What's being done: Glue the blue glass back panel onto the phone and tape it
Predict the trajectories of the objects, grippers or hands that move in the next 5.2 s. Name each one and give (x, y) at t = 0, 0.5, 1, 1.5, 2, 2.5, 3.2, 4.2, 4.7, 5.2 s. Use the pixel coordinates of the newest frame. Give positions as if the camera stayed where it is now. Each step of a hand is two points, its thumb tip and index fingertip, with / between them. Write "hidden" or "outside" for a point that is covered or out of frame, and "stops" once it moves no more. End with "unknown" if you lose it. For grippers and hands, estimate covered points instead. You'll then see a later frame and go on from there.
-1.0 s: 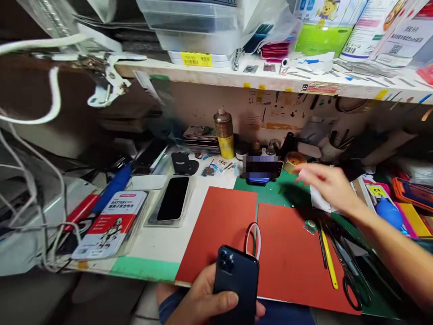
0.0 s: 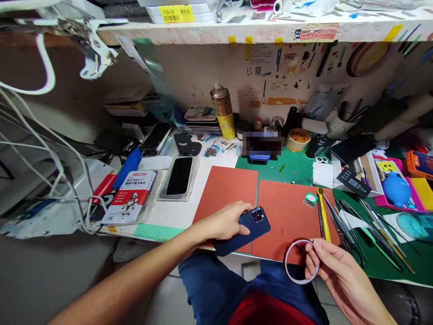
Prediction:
thin roll of amber tape: (302, 261) (295, 277) (282, 259) (274, 276) (272, 280) (274, 284) (271, 283) (275, 292) (277, 292) (256, 297)
left hand: (247, 234)/(252, 220) (245, 231)/(251, 208) (261, 262)/(265, 242) (260, 274)/(268, 274) (254, 270)/(265, 269) (263, 289)/(276, 283) (258, 274)/(269, 275) (264, 287)/(273, 287) (264, 286)/(272, 283) (242, 294)/(252, 288)
right hand: (314, 241)/(307, 256) (310, 257)/(309, 276) (302, 267)/(293, 275) (294, 283)/(286, 292) (286, 284)/(286, 314) (278, 290)/(279, 311) (283, 286)/(284, 318) (287, 296)/outside (286, 294)/(290, 323) (266, 301)/(265, 321)

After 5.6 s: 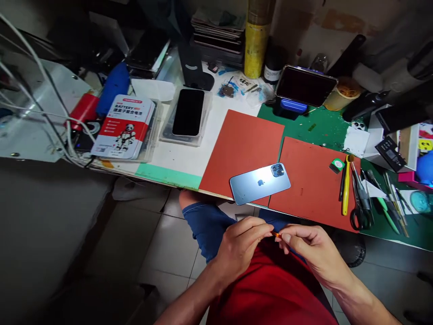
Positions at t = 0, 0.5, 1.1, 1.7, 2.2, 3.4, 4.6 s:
thin roll of amber tape: (276, 235) (283, 234) (285, 235) (281, 234) (282, 234) (283, 234) (288, 243)
left hand: (263, 233)/(276, 230) (270, 230)/(282, 227) (271, 230)/(283, 230) (267, 232)/(279, 230) (267, 233)/(277, 230) (266, 237)/(277, 232) (284, 252)/(293, 247)
right hand: (280, 233)/(277, 248) (291, 238)/(283, 250) (296, 239)/(289, 254) (292, 234)/(282, 245) (293, 231)/(283, 243) (294, 233)/(283, 239) (303, 237)/(289, 243)

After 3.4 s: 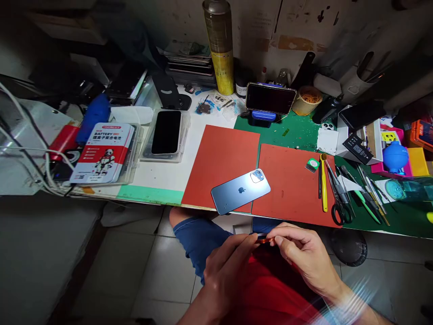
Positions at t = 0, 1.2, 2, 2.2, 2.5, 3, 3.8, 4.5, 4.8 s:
thin roll of amber tape: (262, 239) (264, 247) (264, 245) (263, 245) (258, 244) (261, 247) (276, 239) (274, 231) (265, 214)
left hand: (245, 244)/(256, 238) (259, 258)/(268, 251) (260, 258)/(269, 250) (260, 259)/(269, 250) (256, 281)/(268, 257) (269, 301)/(277, 262) (264, 250)/(269, 243) (256, 219)/(262, 224) (248, 198)/(251, 202)
right hand: (272, 237)/(264, 244) (277, 239)/(268, 248) (278, 239)/(269, 246) (279, 241)/(269, 241) (289, 248)/(281, 246) (291, 252)/(283, 258) (284, 257)/(286, 280) (282, 235)/(280, 242) (269, 206)/(265, 217)

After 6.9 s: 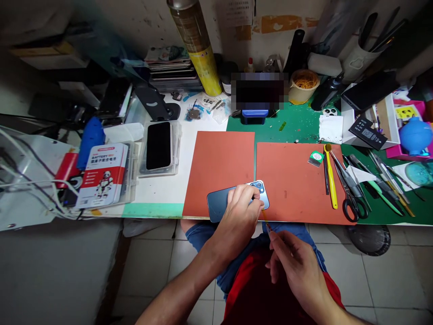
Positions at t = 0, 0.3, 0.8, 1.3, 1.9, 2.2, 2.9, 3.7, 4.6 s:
thin roll of amber tape: (271, 235) (270, 235) (269, 234) (269, 236) (270, 237) (270, 237) (272, 236) (273, 240) (263, 222)
left hand: (258, 204)/(262, 212) (258, 203)/(261, 212) (255, 201)/(260, 207) (253, 204)/(264, 199) (243, 213)/(263, 204) (242, 212)/(265, 204) (243, 210)/(263, 205) (243, 216)/(264, 204) (240, 200)/(259, 184)
right hand: (270, 231)/(271, 254) (270, 230)/(270, 253) (271, 230)/(272, 254) (272, 230)/(272, 254) (275, 232)/(272, 255) (274, 230)/(274, 257) (278, 231)/(276, 256) (280, 241)/(282, 271) (265, 212)/(262, 236)

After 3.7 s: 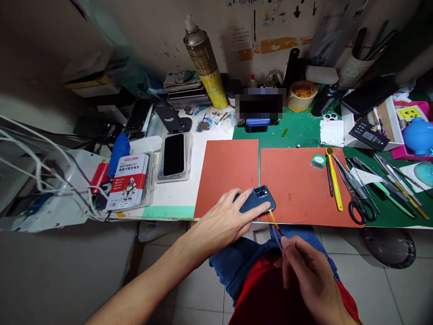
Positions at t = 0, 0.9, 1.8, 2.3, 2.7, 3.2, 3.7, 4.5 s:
blue iPhone: (250, 203) (246, 195) (239, 212) (242, 219) (243, 220) (249, 224) (251, 239) (254, 252)
thin roll of amber tape: (278, 239) (268, 221) (281, 215) (282, 213) (284, 213) (281, 216) (284, 223) (300, 214)
left hand: (249, 217)/(269, 205) (246, 201)/(263, 186) (244, 197)/(245, 183) (244, 199)/(245, 185) (244, 200)/(248, 187) (254, 204)/(251, 188) (261, 221)/(262, 200) (253, 228)/(275, 234)
right hand: (284, 240)/(287, 270) (269, 212)/(267, 235) (279, 209)/(274, 207) (281, 208)/(266, 203) (281, 207)/(263, 199) (279, 206)/(266, 219) (272, 216)/(269, 232) (283, 204)/(291, 230)

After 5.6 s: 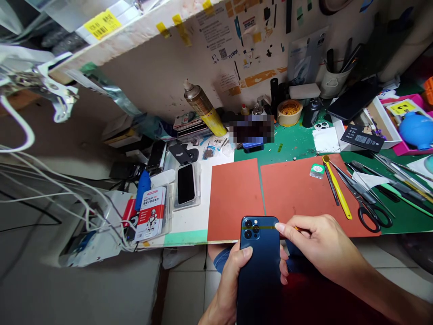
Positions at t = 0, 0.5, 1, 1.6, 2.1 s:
blue iPhone: (260, 269) (258, 270) (266, 266) (264, 253) (281, 281)
thin roll of amber tape: (298, 232) (292, 240) (291, 239) (287, 239) (306, 237)
left hand: (253, 245)/(282, 253) (245, 246)/(286, 263) (253, 234)/(265, 231) (280, 249)/(247, 215) (259, 247)/(279, 259)
right hand: (275, 223)/(287, 255) (275, 226)/(278, 250) (276, 225)/(278, 243) (271, 230)/(279, 254) (295, 230)/(299, 247)

